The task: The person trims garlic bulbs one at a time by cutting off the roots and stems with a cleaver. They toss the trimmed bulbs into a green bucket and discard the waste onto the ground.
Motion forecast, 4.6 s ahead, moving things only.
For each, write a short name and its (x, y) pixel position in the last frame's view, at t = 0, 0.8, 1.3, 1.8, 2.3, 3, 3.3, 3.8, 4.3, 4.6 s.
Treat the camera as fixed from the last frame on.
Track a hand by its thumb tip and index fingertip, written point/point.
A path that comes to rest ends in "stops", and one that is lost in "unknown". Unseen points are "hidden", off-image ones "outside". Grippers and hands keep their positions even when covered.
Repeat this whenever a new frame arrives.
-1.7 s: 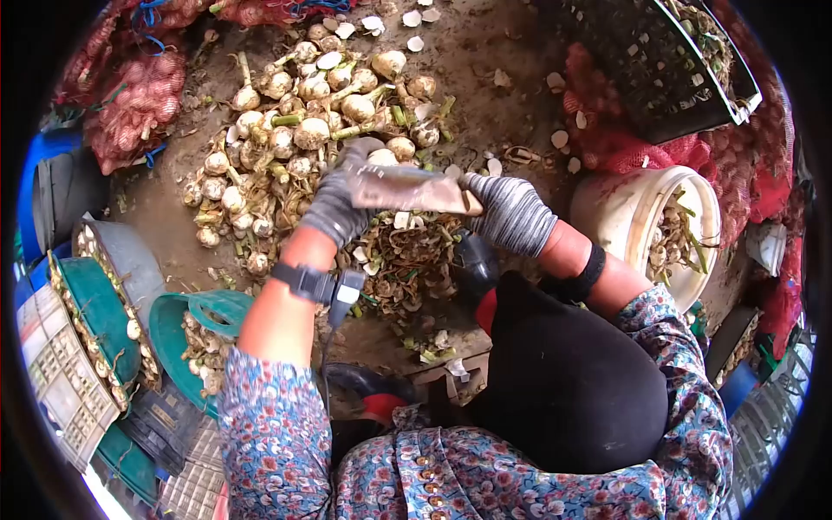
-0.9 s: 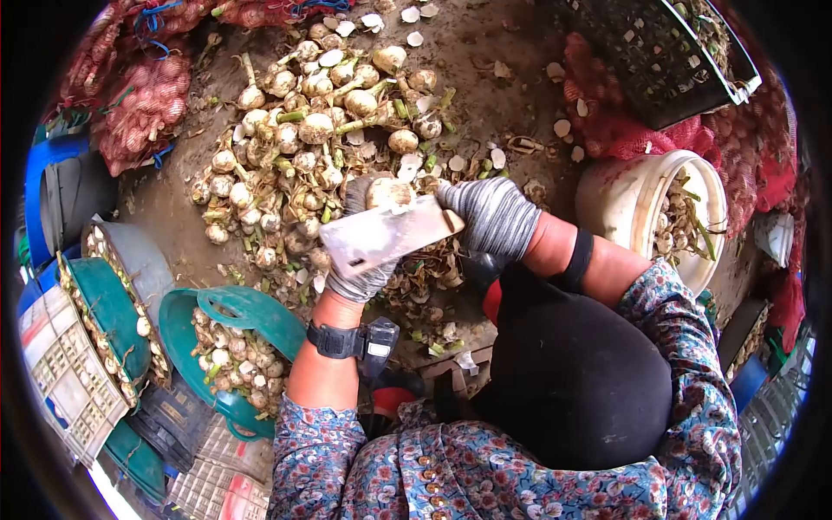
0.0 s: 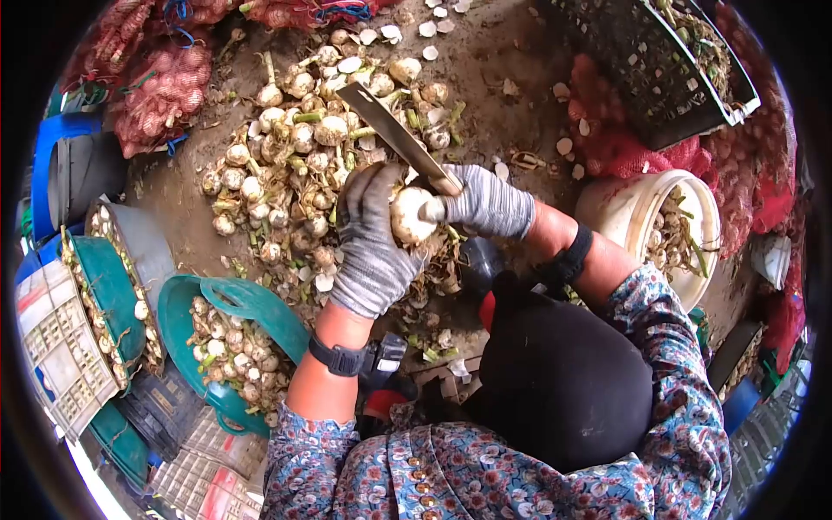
steel cleaver: (393, 133) (428, 179) (443, 157) (418, 163) (386, 172) (379, 206) (367, 211) (384, 209) (396, 134) (431, 92)
garlic bulb: (412, 214) (321, 268) hidden hidden hidden hidden hidden hidden hidden hidden
garlic bulb: hidden hidden hidden hidden hidden hidden hidden (387, 195) (411, 216) (393, 196)
left hand: (430, 233)/(395, 166) (332, 279)/(321, 261) (330, 148)/(322, 121) (304, 172)/(308, 155) (404, 256)/(394, 216) (403, 254)/(398, 213) (405, 235)/(401, 198) (400, 226)/(395, 195) (418, 223)/(413, 199) (413, 225)/(391, 180)
right hand: (419, 217)/(420, 194) (470, 208)/(475, 192) (460, 185)/(463, 177) (464, 208)/(455, 182) (444, 218)/(440, 187) (441, 229)/(428, 206) (432, 227)/(420, 205) (449, 228)/(439, 198) (423, 203)/(433, 168) (430, 160)/(433, 179)

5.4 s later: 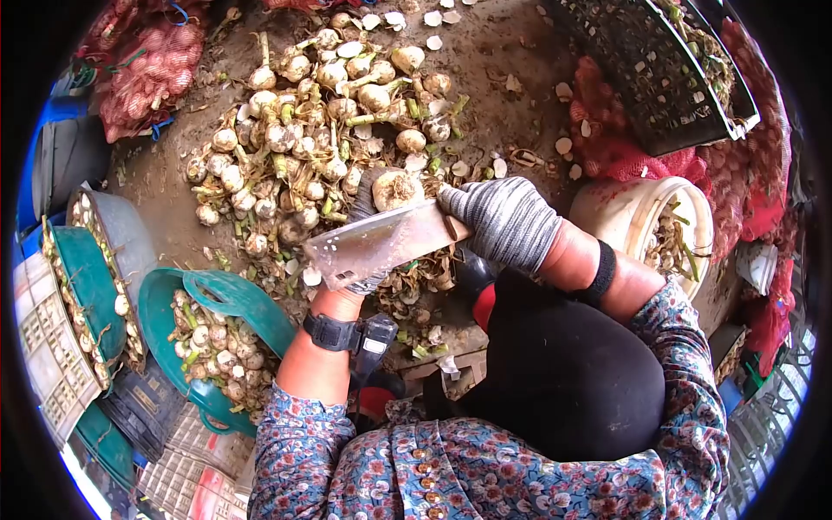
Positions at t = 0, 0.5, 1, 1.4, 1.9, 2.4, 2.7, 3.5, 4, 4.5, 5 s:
steel cleaver: (383, 242) (438, 152) (412, 155) (411, 162) (349, 242) (390, 200) (427, 110) (390, 222) (423, 148) (426, 148) (396, 150)
garlic bulb: (397, 192) (381, 291) hidden hidden hidden hidden hidden hidden hidden hidden hidden
garlic bulb: hidden hidden hidden (281, 138) (358, 185) (387, 212) (412, 208) (375, 198) hidden hidden hidden
garlic bulb: hidden hidden hidden hidden hidden hidden hidden hidden hidden (259, 103) (308, 162)
left hand: (386, 220)/(386, 180) (405, 297)/(364, 238) (250, 234)/(234, 208) (298, 152)/(269, 128) (376, 216)/(343, 157) (416, 252)/(396, 200) (447, 237)/(408, 168) (402, 226)/(385, 198) (210, 358)/(195, 326) (288, 121)/(281, 97) (248, 147)/(280, 123)
right hand: (461, 232)/(451, 204) (485, 188)/(483, 164) (456, 195)/(463, 169) (457, 200)/(458, 169) (438, 226)/(421, 211) (460, 195)/(455, 182) (448, 179)/(451, 187) (471, 226)/(461, 207) (466, 193)/(473, 167) (462, 191)/(474, 172) (445, 200)/(448, 167)

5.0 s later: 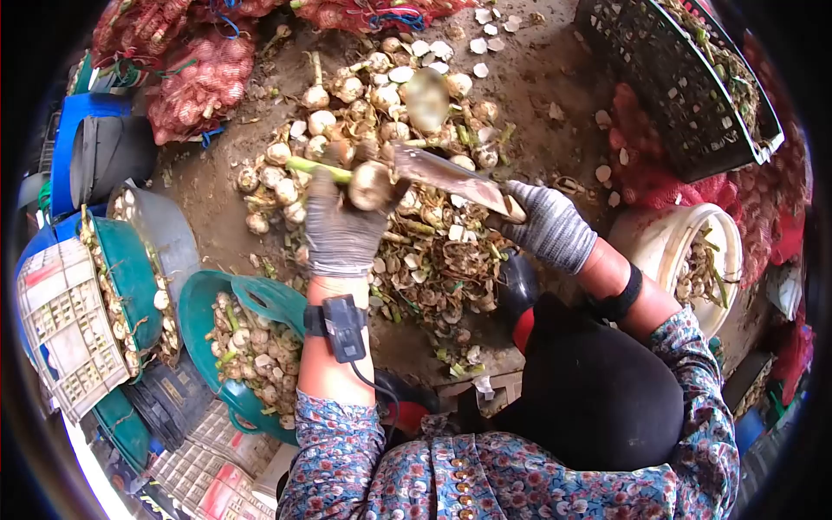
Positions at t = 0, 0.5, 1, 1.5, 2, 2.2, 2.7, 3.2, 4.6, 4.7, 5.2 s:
steel cleaver: (450, 177) (465, 174) (487, 135) (441, 233) (431, 263) (442, 270) (458, 170) (433, 217) (483, 189) (507, 164) (517, 161)
garlic bulb: (370, 185) (426, 247) (463, 216) (435, 202) (439, 225) (446, 233) (377, 294) (303, 297) (294, 359) (256, 377) hidden
left hand: (313, 165)/(344, 145) (442, 242)/(443, 228) (493, 245)/(464, 178) (450, 244)/(436, 200) (440, 253)/(437, 215) (459, 252)/(452, 222) (415, 331)/(369, 256) (332, 316)/(290, 272) (323, 378)/(288, 332) (267, 388)/(243, 349) (478, 170)/(444, 158)
right hand: (494, 226)/(498, 194) (490, 233)/(498, 198) (485, 183)/(485, 213) (506, 252)/(504, 224) (508, 262)/(491, 241) (502, 257)/(489, 238) (493, 215)/(502, 190) (486, 248)/(482, 215) (526, 226)/(526, 204) (534, 217)/(538, 194) (533, 214)/(543, 189)

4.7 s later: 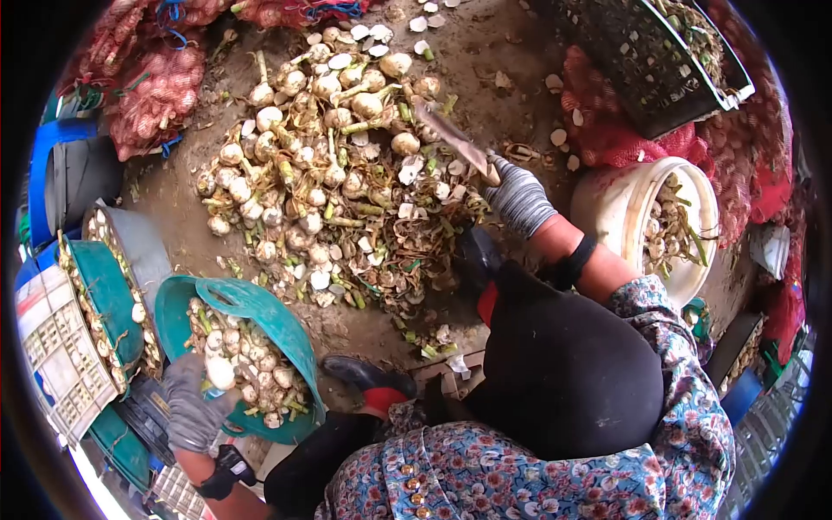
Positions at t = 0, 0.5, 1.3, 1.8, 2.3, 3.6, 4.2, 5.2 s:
steel cleaver: (450, 135) (461, 132) (429, 181) (441, 85) (376, 219) (462, 129) (489, 107) (414, 134)
garlic bulb: (406, 144) (407, 140) (393, 203) (400, 170) (387, 175) hidden hidden hidden
left hand: (232, 383)/(206, 346) (421, 145)/(388, 137) (411, 209)/(408, 185) (431, 196)/(403, 151) (362, 205)/(378, 183) (249, 319)/(235, 281) (431, 149)/(433, 125) (408, 209)/(419, 214)
right hand: (482, 185)/(486, 163) (482, 183)/(492, 157) (477, 206)/(471, 184) (436, 158)/(438, 174) (462, 222)/(451, 195) (493, 165)/(495, 154) (502, 160)/(510, 145) (466, 194)/(461, 164)

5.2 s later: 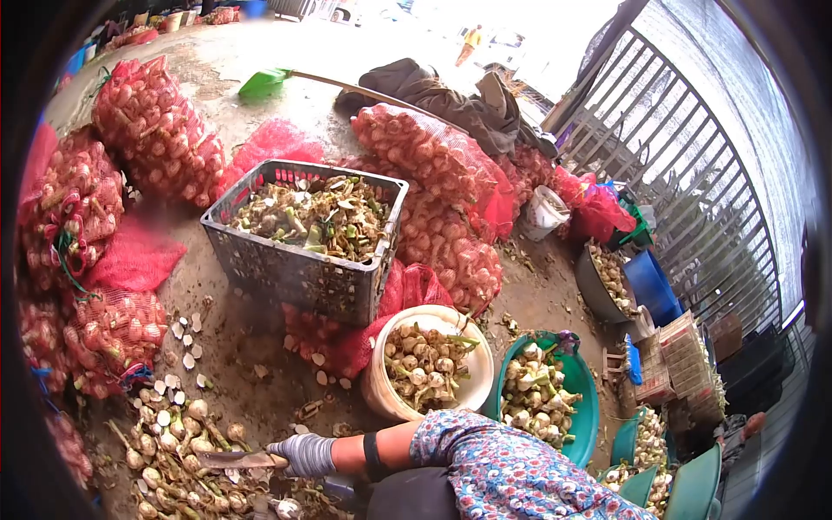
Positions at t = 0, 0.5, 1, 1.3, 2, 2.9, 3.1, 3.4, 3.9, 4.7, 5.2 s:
steel cleaver: (237, 459) (260, 499) (237, 452) (215, 430) outside (252, 422) (243, 422) (252, 412) (237, 435) outside outside
garlic bulb: (287, 508) (280, 508) (273, 507) (264, 501) (255, 489) hidden hidden hidden hidden hidden hidden
garlic bulb: (235, 432) (235, 432) (235, 432) (235, 432) (235, 432) (235, 432) (235, 432) (228, 435) (239, 463) (242, 497) (249, 497)
left hand: (273, 500)/(282, 498) (274, 505)/(259, 490) (278, 502)/(268, 495) (281, 508)/(245, 484) (267, 506)/(260, 491) unknown
right hand: (290, 473)/(275, 457) (297, 487)/(281, 475) (279, 479)/(271, 457) (248, 472)/(260, 468) (300, 496)/(281, 487) (287, 442)/(286, 428) (277, 443)/(279, 430) (288, 438)/(287, 427) (282, 449)/(274, 436) (288, 495)/(271, 489) (298, 497)/(281, 491)

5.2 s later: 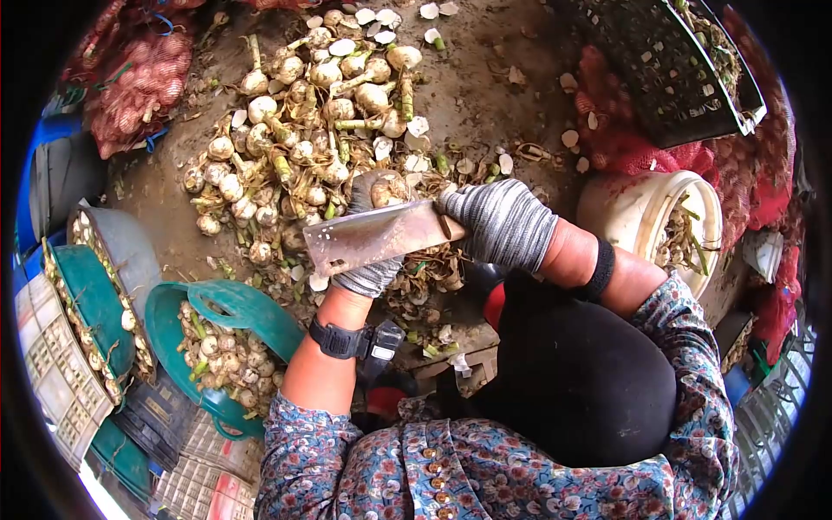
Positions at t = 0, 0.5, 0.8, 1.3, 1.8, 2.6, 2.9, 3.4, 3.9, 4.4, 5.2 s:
steel cleaver: (377, 237) (405, 245) (469, 158) (390, 180) (454, 156) (458, 128) (405, 201) (408, 225) (392, 198) (380, 249) (420, 115)
garlic bulb: (390, 191) (407, 211) (400, 220) (430, 219) (238, 330) hidden hidden hidden hidden hidden hidden
garlic bulb: (393, 123) (393, 123) (393, 123) (393, 123) (393, 123) (395, 130) (405, 163) (404, 191) (395, 193) (385, 197) (427, 206)
left hand: (409, 227)/(397, 192) (435, 233)/(395, 192) (442, 232)/(395, 189) (398, 190)/(415, 190) (268, 311)/(259, 291) (411, 146)/(391, 114) (419, 178)/(400, 137) (425, 224)/(405, 182) (410, 213)/(379, 172) (395, 226)/(379, 180) (441, 231)/(406, 156)
right hand: (467, 238)/(453, 214) (471, 226)/(454, 209) (463, 189)/(468, 170) (441, 241)/(439, 191) (490, 202)/(494, 185) (486, 181)/(495, 159) (476, 218)/(471, 193) (474, 223)/(465, 206) (463, 212)/(460, 191) (469, 234)/(445, 218) (438, 212)/(437, 185)

